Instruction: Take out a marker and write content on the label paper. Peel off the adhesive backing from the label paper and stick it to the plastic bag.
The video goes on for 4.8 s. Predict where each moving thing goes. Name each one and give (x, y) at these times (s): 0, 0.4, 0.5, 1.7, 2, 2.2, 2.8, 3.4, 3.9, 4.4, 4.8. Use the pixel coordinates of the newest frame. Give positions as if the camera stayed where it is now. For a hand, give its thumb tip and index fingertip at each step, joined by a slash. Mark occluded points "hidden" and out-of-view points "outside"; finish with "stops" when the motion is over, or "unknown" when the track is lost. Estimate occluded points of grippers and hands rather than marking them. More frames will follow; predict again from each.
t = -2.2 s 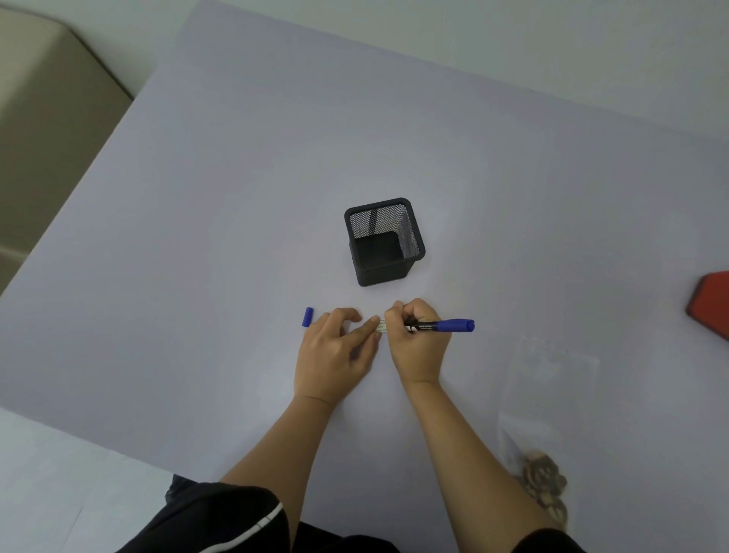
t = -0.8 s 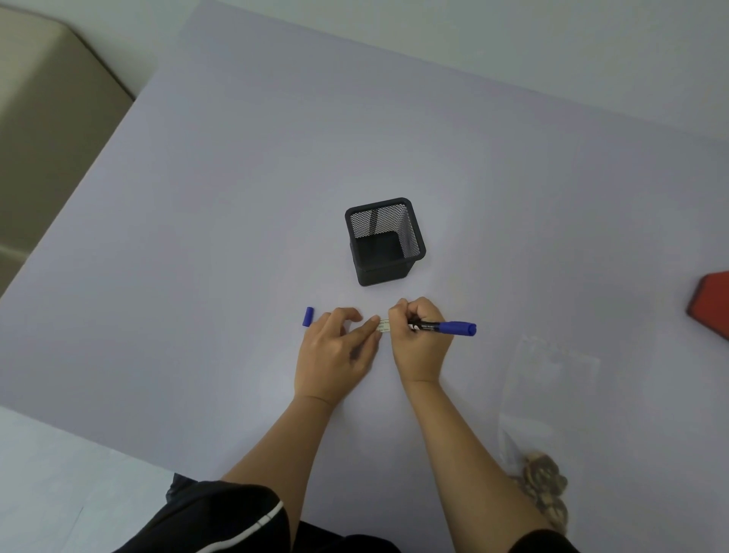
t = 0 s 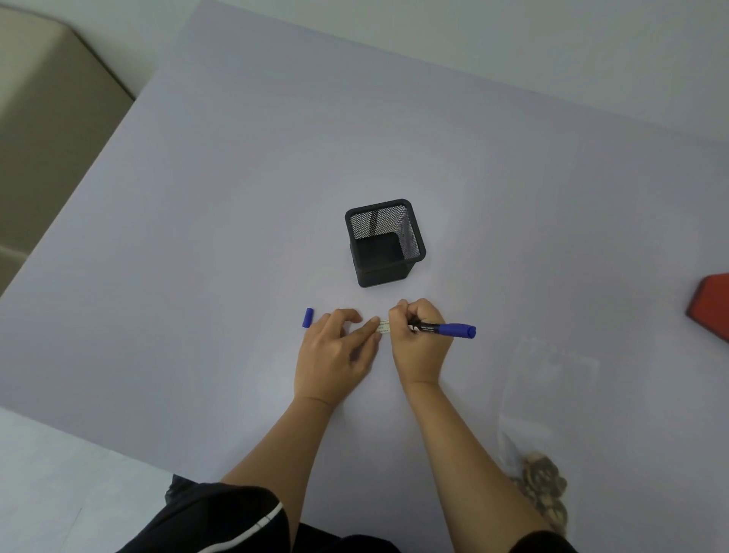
blue marker pen: (440, 328) (460, 320) (481, 319) (515, 346) (535, 342) (532, 341) (506, 310) (395, 225) (390, 231) stops
small blue marker cap: (308, 318) (308, 318) (308, 318) (380, 330) (413, 330) (430, 333) (416, 321) hidden hidden hidden hidden
left hand: (375, 332)/(373, 320) (375, 332)/(373, 319) (375, 331)/(373, 319) (368, 328)/(364, 329) (399, 330)/(396, 329) (419, 333)/(411, 325) (410, 310)/(416, 323) (357, 244)/(349, 208) (321, 240)/(311, 217) (375, 341)/(372, 323) (374, 332)/(374, 326)
right hand: (399, 302)/(402, 321) (420, 290)/(419, 313) (438, 286)/(436, 313) (501, 319)/(496, 338) (519, 315)/(513, 332) (513, 316)/(506, 328) (467, 296)/(476, 294) (392, 207)/(402, 206) (438, 198)/(445, 181) (399, 332)/(399, 311) (401, 334)/(404, 333)

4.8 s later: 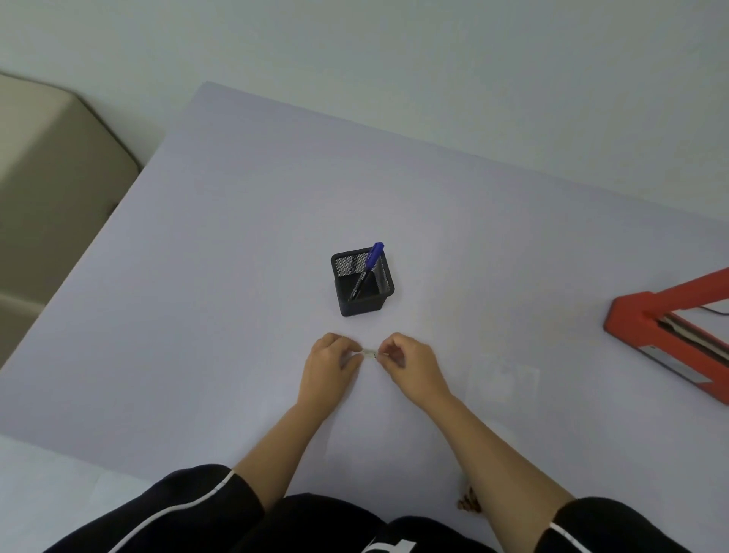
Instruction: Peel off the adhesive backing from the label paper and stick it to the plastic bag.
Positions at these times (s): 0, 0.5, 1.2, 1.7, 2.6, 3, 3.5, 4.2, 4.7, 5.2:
small white label sticker: (369, 352) (391, 356) (397, 396) (401, 410) (397, 406) (319, 344) (321, 357) (496, 385) (509, 412) (506, 411)
white label backing paper: hidden hidden hidden hidden (402, 401) (382, 353) (355, 349) stops
left hand: (357, 354)/(357, 349) (376, 362)/(376, 336) (381, 409)/(368, 357) (376, 398)/(384, 398) (387, 405)/(391, 406) (296, 347)/(301, 348) (297, 362)/(300, 363) (477, 383)/(480, 385) (491, 405)/(498, 406) (491, 402)/(492, 403)
right hand: (379, 355)/(381, 354) (403, 363)/(403, 351) (411, 401)/(411, 393) (423, 423)/(414, 407) (400, 421)/(394, 399) (380, 361)/(381, 360) (366, 347)/(375, 336) (521, 416)/(525, 392) (536, 412)/(531, 392) (520, 412)/(529, 391)

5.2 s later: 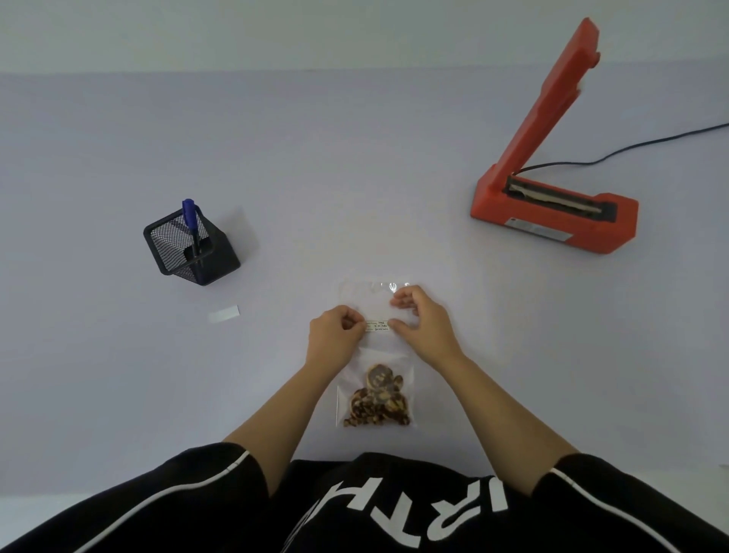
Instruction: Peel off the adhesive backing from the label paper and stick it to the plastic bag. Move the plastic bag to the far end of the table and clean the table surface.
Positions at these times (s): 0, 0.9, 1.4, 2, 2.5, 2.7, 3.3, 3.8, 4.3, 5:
small white label sticker: (377, 325) (377, 325) (373, 326) (374, 325) (377, 325) (374, 325) (375, 326) (380, 316) (365, 95) (357, 101)
clear plastic bag of dried pieces: (376, 359) (376, 359) (376, 359) (376, 359) (376, 359) (376, 359) (376, 359) (380, 348) (368, 125) (358, 126)
left hand: (362, 321)/(363, 322) (367, 346)/(365, 327) (361, 350)/(355, 326) (359, 361)/(357, 326) (359, 357)/(361, 322) (359, 355)/(353, 323) (357, 343)/(350, 310) (368, 369)/(336, 329) (355, 148)/(322, 118) (347, 141)/(314, 118)
right hand: (390, 322)/(395, 299) (389, 322)/(392, 300) (382, 322)/(387, 304) (388, 347)/(388, 315) (389, 350)/(387, 316) (390, 349)/(391, 314) (388, 340)/(397, 307) (378, 383)/(416, 343) (369, 163)/(402, 128) (361, 149)/(390, 129)

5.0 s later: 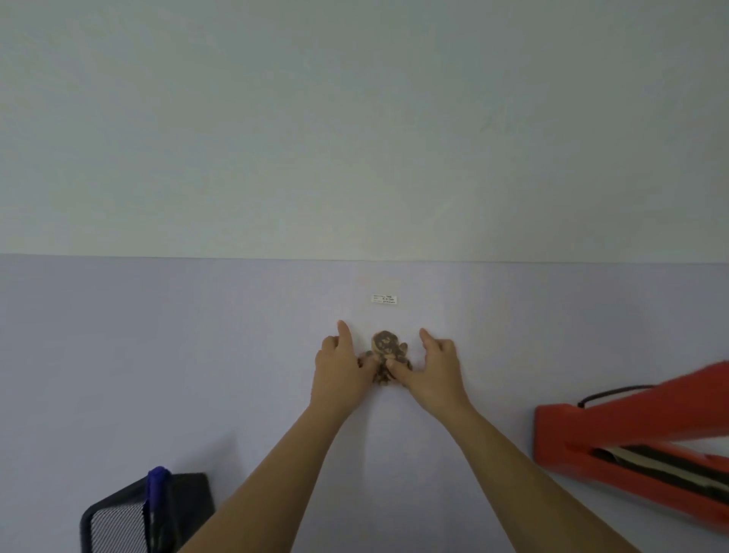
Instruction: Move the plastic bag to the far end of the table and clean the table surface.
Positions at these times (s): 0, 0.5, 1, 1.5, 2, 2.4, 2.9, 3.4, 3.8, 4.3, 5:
blue marker pen: (156, 509) (156, 509) (251, 366) (335, 244) (328, 248) stops
black mesh pen holder: (148, 517) (148, 517) (247, 386) (328, 263) (320, 260) stops
left hand: (373, 352)/(335, 319) (186, 496)/(87, 453) (270, 377)/(208, 337) (347, 257)/(307, 229) (259, 412)/(255, 387) outside outside outside outside outside outside
right hand: (389, 360)/(422, 330) (316, 506)/(340, 443) (311, 522)/(370, 434) (315, 516)/(381, 435) (316, 518)/(374, 432) (311, 529)/(369, 436) (315, 522)/(369, 438) outside outside outside outside

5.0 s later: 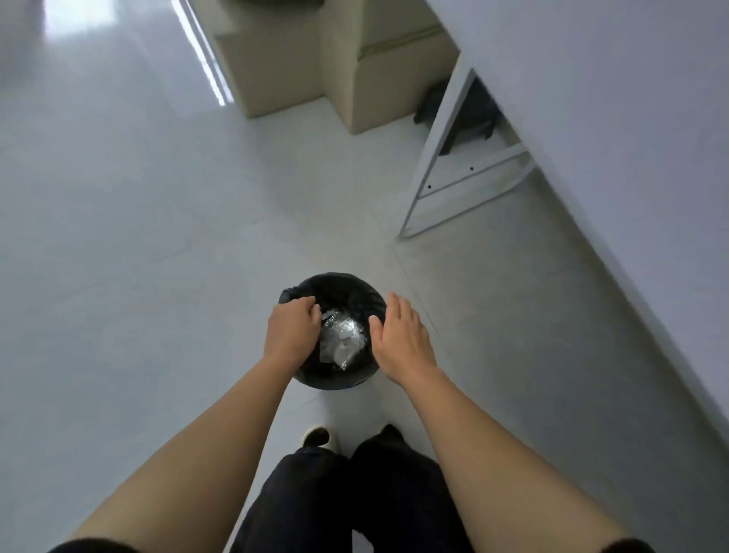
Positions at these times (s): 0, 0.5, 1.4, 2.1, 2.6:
left hand: (310, 302)/(309, 321) outside unknown
right hand: (376, 310)/(396, 284) outside outside outside outside

